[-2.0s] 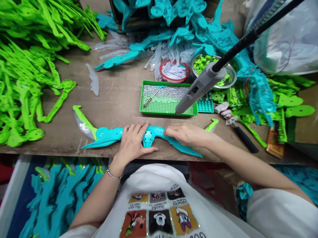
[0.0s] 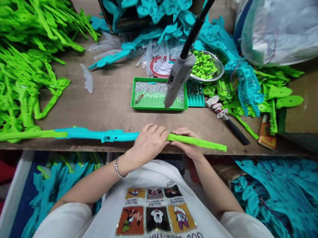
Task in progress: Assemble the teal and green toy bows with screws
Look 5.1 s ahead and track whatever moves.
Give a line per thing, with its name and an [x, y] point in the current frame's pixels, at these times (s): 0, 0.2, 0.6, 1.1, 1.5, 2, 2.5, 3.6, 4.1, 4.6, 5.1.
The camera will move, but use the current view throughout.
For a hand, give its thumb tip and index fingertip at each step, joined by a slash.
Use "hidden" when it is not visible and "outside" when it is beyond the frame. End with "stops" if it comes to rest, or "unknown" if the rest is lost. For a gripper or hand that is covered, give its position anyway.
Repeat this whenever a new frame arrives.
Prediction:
assembled teal and green toy bow: [110, 136] [111, 134] [110, 131] [112, 130] [111, 130] [126, 129] [125, 130] [155, 128] [155, 129] [155, 128] [151, 127]
left hand: [169, 140]/[168, 134] [169, 137]/[167, 134] [170, 134]/[165, 132] [189, 135]/[187, 131] [191, 137]/[187, 132] [157, 135]/[155, 121] [175, 135]/[171, 128] [103, 132]/[104, 125] [87, 133]/[93, 124] [88, 131]/[93, 130] [70, 133]/[78, 126]
right hand: [171, 142]/[175, 134] [170, 139]/[174, 133] [181, 138]/[186, 127] [188, 134]/[192, 132] [199, 136]/[202, 132] [204, 135]/[212, 123] [175, 136]/[181, 130] unknown

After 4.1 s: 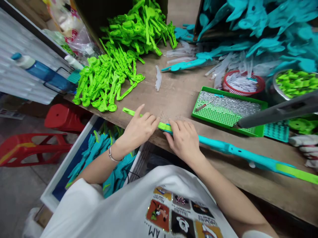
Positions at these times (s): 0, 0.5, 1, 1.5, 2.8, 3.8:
assembled teal and green toy bow: [226, 147] [229, 146] [227, 144] [229, 146] [228, 139] [231, 143]
left hand: [156, 125]/[161, 119] [157, 123]/[158, 123] [146, 120]/[152, 117] [150, 120]/[154, 117] [138, 112]/[137, 108] [159, 126]/[155, 116]
right hand: [166, 132]/[169, 121] [163, 128]/[165, 128] [159, 127]/[162, 122] [153, 124]/[153, 119] [151, 119]/[148, 117] [216, 147]/[224, 123]

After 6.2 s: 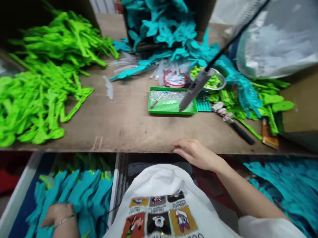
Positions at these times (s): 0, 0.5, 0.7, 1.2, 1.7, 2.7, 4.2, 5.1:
teal bow half shell: [241, 83] [248, 80] [248, 74] outside hidden [214, 142] [171, 128] [170, 125]
thin red and blue wire with small circuit board: hidden hidden hidden hidden hidden [239, 169] [189, 145] [189, 145]
right hand: [175, 150]/[170, 149] [246, 89]/[257, 89] [247, 84]/[257, 87] [317, 56]/outside [283, 119]/[295, 119] [210, 163]/[216, 144] [218, 106]/[213, 103] [209, 100]/[205, 99]

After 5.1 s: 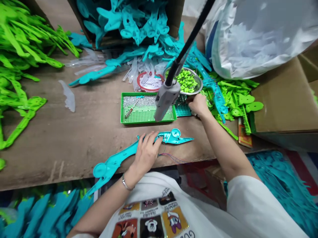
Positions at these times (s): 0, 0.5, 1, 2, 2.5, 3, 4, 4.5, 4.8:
teal bow half shell: [139, 147] [136, 149] [135, 149] [135, 150] [134, 149] [132, 153] [130, 154] [131, 154] [132, 151]
left hand: [157, 143]/[162, 139] [155, 152]/[159, 140] [155, 154]/[158, 141] [155, 154]/[158, 141] [153, 152]/[159, 141] [153, 152]/[161, 141] [152, 153]/[160, 142] [151, 153]/[159, 141] [149, 151]/[157, 137]
right hand: [188, 103]/[185, 102] [187, 105]/[184, 103] [184, 111]/[181, 112] [184, 112]/[181, 111] [182, 116]/[180, 115] [165, 137]/[162, 137] [176, 116]/[174, 114] [163, 137]/[159, 137] [160, 140]/[154, 137]

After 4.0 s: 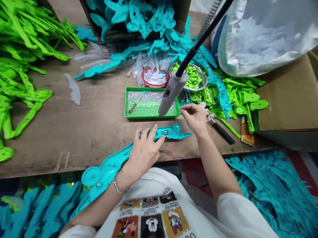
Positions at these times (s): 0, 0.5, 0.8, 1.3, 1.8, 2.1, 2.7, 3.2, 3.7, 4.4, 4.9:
teal bow half shell: [134, 147] [135, 146] [136, 144] [138, 135] stops
thin red and blue wire with small circuit board: [171, 153] [171, 153] [171, 153] [171, 153] [165, 143] [165, 143] [163, 143] [169, 140] [176, 150] [163, 147] [135, 153]
left hand: [155, 147]/[163, 136] [154, 146]/[163, 135] [153, 144]/[161, 131] [151, 145]/[155, 131] [159, 148]/[162, 145] [161, 147]/[161, 145] [161, 148]/[162, 144] [161, 145]/[159, 140] [161, 149]/[162, 146] [162, 174]/[170, 176] [133, 140]/[136, 136]
right hand: [180, 111]/[178, 109] [166, 132]/[163, 131] [164, 134]/[157, 131] [173, 146]/[170, 144] [167, 145]/[169, 137] [161, 143]/[166, 132] [160, 141]/[168, 132] [175, 156]/[173, 148] [185, 153]/[184, 154] [170, 144]/[170, 135] [170, 150]/[171, 146]

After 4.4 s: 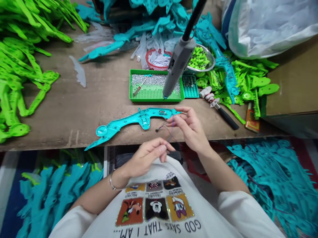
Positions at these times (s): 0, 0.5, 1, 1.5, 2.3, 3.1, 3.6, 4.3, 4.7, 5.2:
teal bow half shell: [144, 117] [144, 117] [144, 117] [144, 117] [143, 118] [147, 120] [147, 120] [149, 119] [149, 119] [151, 122]
thin red and blue wire with small circuit board: [166, 127] [137, 132] [148, 141] [138, 132] [157, 118] [155, 117] [150, 117] [154, 117] [153, 117] [154, 119]
left hand: [166, 145]/[173, 150] [138, 117]/[141, 113] [147, 128]/[149, 131] [145, 141]/[143, 134] [147, 127]/[138, 110] [151, 129]/[140, 106] [138, 126]/[137, 126] [144, 116]/[146, 120] [145, 117]/[148, 121] [144, 124]/[145, 124]
right hand: [174, 119]/[174, 113] [174, 130]/[175, 126] [154, 149]/[146, 150] [140, 141]/[131, 117] [155, 113]/[153, 115] [154, 113]/[154, 115] [155, 115]/[154, 117] [161, 115]/[158, 117] [158, 116]/[156, 118] [156, 117]/[156, 120]

